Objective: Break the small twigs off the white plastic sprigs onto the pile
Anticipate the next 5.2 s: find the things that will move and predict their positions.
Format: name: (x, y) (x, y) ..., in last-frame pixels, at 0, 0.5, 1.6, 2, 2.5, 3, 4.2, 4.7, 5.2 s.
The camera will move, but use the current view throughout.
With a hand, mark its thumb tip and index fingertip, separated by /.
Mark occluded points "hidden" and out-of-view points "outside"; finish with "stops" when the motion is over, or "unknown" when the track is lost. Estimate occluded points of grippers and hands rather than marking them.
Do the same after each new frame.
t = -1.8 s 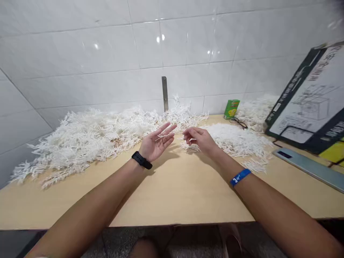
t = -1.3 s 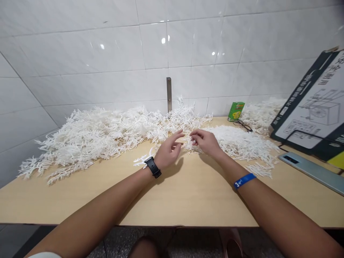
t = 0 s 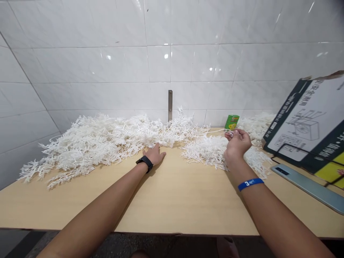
bare white plastic stem: (216, 132) (176, 164) (210, 169) (247, 174) (221, 111) hidden hidden hidden hidden
left hand: (165, 153)/(160, 144) (172, 155)/(169, 143) (163, 149)/(164, 144) (163, 149)/(164, 145) (160, 147)/(160, 144) (157, 144)/(158, 142) (164, 151)/(163, 145) (166, 155)/(164, 145) (164, 152)/(160, 143)
right hand: (237, 127)/(236, 130) (182, 165)/(179, 165) unknown

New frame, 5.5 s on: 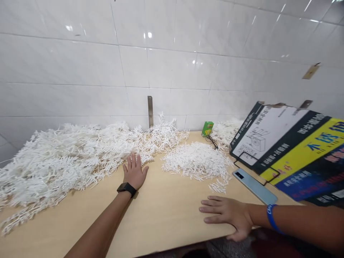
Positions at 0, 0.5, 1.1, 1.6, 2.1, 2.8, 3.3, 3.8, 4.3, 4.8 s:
left hand: (146, 166)/(138, 156) (145, 171)/(137, 163) (140, 171)/(140, 168) (144, 177)/(135, 168) (136, 227)/(133, 206) (140, 216)/(138, 196) (137, 192)/(138, 180) (139, 164)/(140, 157) (137, 164)/(136, 156) (135, 165)/(136, 158)
right hand: (232, 243)/(204, 222) (233, 245)/(206, 224) (230, 246)/(205, 220) (199, 230)/(189, 206) (189, 222)/(187, 200) (151, 210)/(151, 191) (135, 180)/(141, 162) (145, 165)/(143, 161) (147, 163)/(148, 155) unknown

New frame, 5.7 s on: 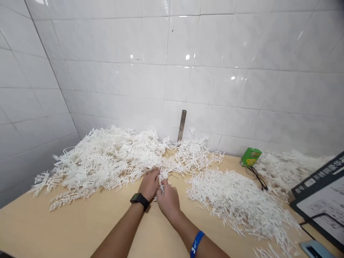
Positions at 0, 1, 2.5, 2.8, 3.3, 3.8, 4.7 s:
large branching white plastic sprig: (162, 178) (167, 192) (169, 195) (169, 199) (173, 218) (165, 215) (162, 214)
left hand: (157, 175)/(162, 170) (165, 167)/(160, 174) (160, 176)/(161, 174) (159, 176)/(162, 172) (159, 175)/(159, 166) (162, 177)/(161, 162) (150, 183)/(151, 187)
right hand: (162, 188)/(160, 184) (170, 203)/(173, 212) (172, 204)/(181, 215) (173, 208)/(181, 219) (171, 248)/outside outside (177, 221)/(167, 192)

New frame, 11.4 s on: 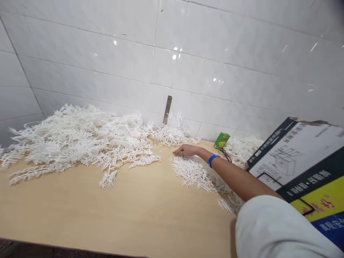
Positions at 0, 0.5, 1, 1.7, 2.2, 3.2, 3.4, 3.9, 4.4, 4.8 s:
large branching white plastic sprig: (111, 169) (111, 169) (115, 174) (88, 199) stops
small white plastic sprig: hidden hidden hidden (135, 190) (137, 192) (139, 200) (136, 207) (133, 210) (131, 210) (132, 205)
right hand: (184, 155)/(176, 155) (193, 152)/(184, 150) (153, 175)/(144, 164) (145, 187)/(145, 186) (145, 190)/(146, 191) (141, 191)/(144, 197) (140, 195)/(143, 202) (141, 197)/(143, 203) (156, 175)/(153, 175) (139, 204)/(131, 204)

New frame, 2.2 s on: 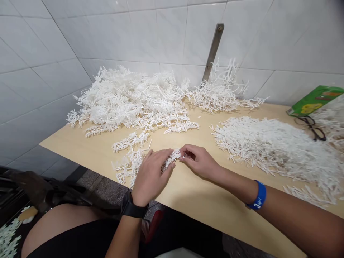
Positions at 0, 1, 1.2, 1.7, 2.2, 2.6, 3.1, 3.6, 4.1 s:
small white plastic sprig: (172, 158) (175, 167) (173, 173) (169, 174) (167, 174) (168, 170) (169, 167) (167, 163) (169, 167)
left hand: (173, 164)/(175, 152) (168, 169)/(176, 165) (169, 172)/(175, 170) (174, 172)/(176, 173) (174, 171)/(173, 156) (173, 170)/(174, 160) (173, 168)/(173, 162) (170, 165)/(167, 164) (171, 166)/(167, 168)
right hand: (180, 158)/(182, 159) (177, 159)/(180, 165) (176, 162)/(179, 169) (177, 164)/(179, 170) (193, 144)/(190, 144) (176, 171)/(167, 169) (178, 164)/(168, 165) (172, 162)/(166, 163) (172, 164)/(170, 164)

